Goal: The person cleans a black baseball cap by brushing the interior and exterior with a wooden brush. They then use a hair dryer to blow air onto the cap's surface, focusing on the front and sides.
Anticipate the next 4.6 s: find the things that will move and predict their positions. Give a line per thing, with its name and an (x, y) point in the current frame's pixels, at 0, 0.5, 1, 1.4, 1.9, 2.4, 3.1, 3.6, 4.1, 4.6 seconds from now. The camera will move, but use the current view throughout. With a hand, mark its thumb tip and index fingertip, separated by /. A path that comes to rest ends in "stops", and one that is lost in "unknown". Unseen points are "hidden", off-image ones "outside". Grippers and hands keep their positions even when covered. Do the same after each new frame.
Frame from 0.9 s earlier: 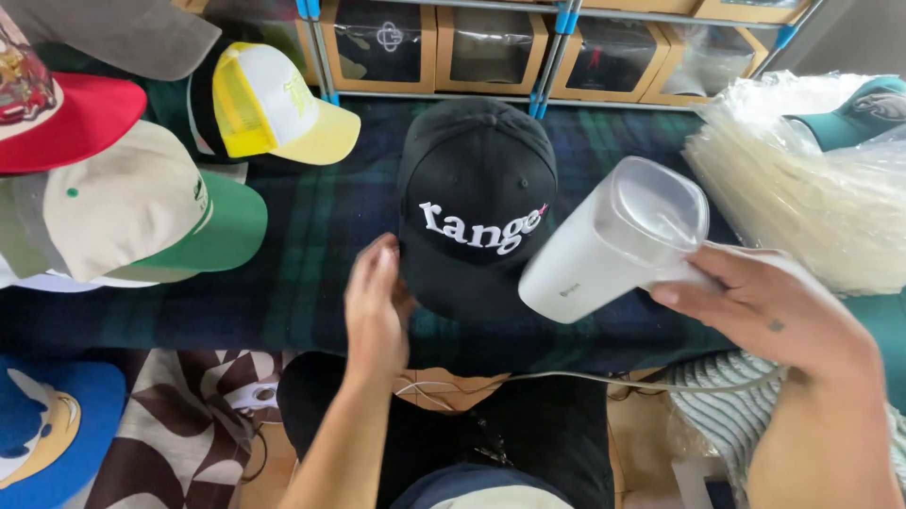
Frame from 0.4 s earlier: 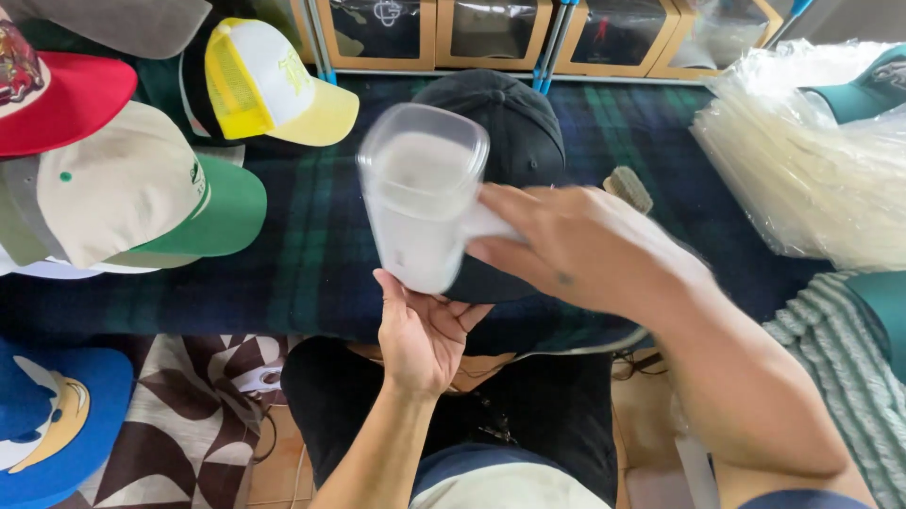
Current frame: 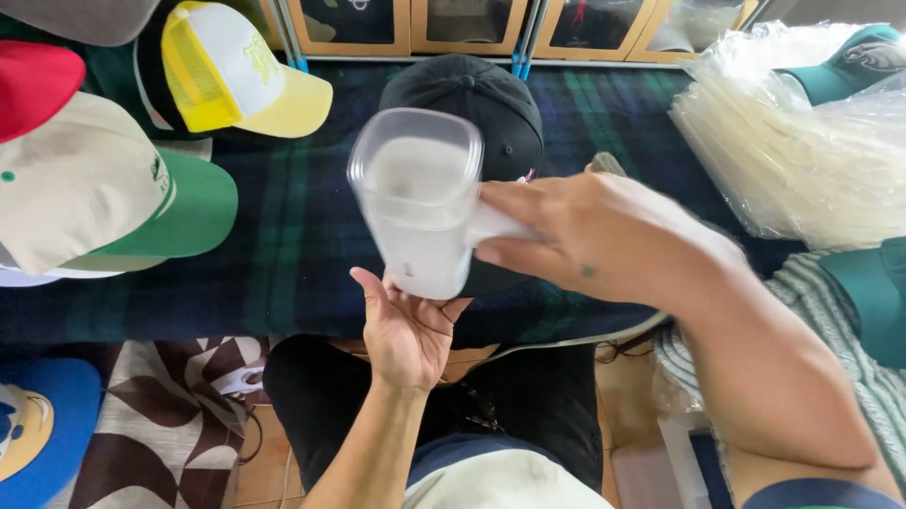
black baseball cap with white "range" lettering: (474, 158) (450, 179) (461, 162) (446, 180) (459, 183) (462, 179) (461, 179) (477, 175) (486, 175) (486, 175)
white hair dryer: (422, 209) (605, 181) (377, 198) (528, 224) (642, 189) (614, 142) (613, 157) (592, 7) (687, 137) (361, 163)
left hand: (355, 272)/(417, 233) (400, 263)/(410, 231) (344, 278)/(424, 234) (417, 268)/(412, 237) (411, 265)/(401, 231) (398, 257)/(386, 223) (411, 260)/(402, 222) (413, 262)/(401, 223) (395, 291)/(361, 262) (417, 240)/(401, 268)
right hand: (484, 252)/(459, 202) (647, 220)/(636, 190) (434, 243)/(421, 184) (577, 277)/(579, 260) (643, 250)/(651, 253) (605, 216)/(633, 225) (626, 241)/(646, 230) (624, 24)/(617, 42) (677, 195)/(683, 184) (457, 277)/(450, 226)

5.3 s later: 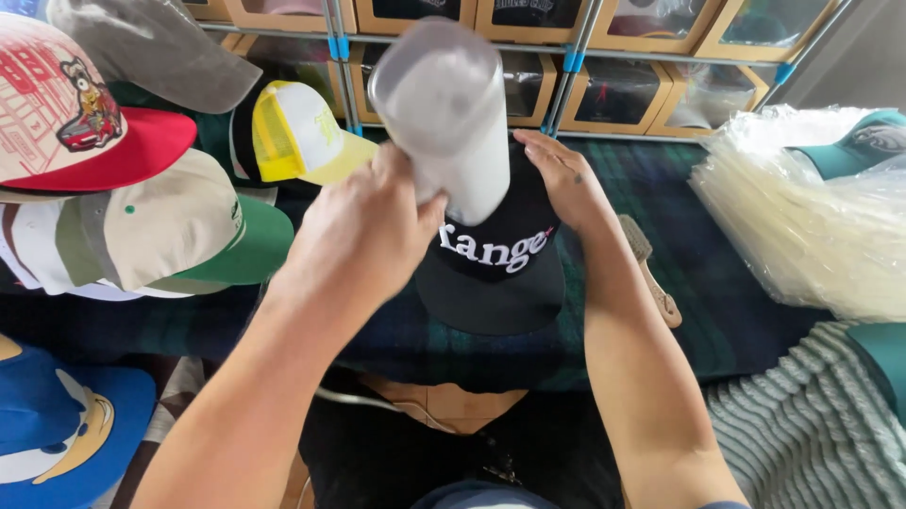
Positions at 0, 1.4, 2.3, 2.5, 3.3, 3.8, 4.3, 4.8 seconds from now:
black baseball cap with white "range" lettering: (493, 238) (494, 234) (489, 230) (489, 234) (490, 235) (487, 229) (490, 228) (482, 131)
white hair dryer: (443, 124) (361, 249) (356, 127) (412, 69) (346, 201) (341, 200) (336, 210) (336, 210)
left hand: (448, 195)/(404, 185) (377, 271)/(378, 304) (350, 159)/(342, 167) (402, 102)/(382, 95) (352, 211)/(342, 231) (365, 206)/(342, 212) (424, 197)/(416, 208) (426, 108)/(427, 126)
right hand: (528, 148)/(515, 137) (531, 153)/(514, 135) (532, 155)/(518, 135) (530, 158)/(517, 135) (566, 190)/(567, 180) (565, 214)/(565, 202) (573, 209)/(573, 199) (540, 106)/(520, 124)

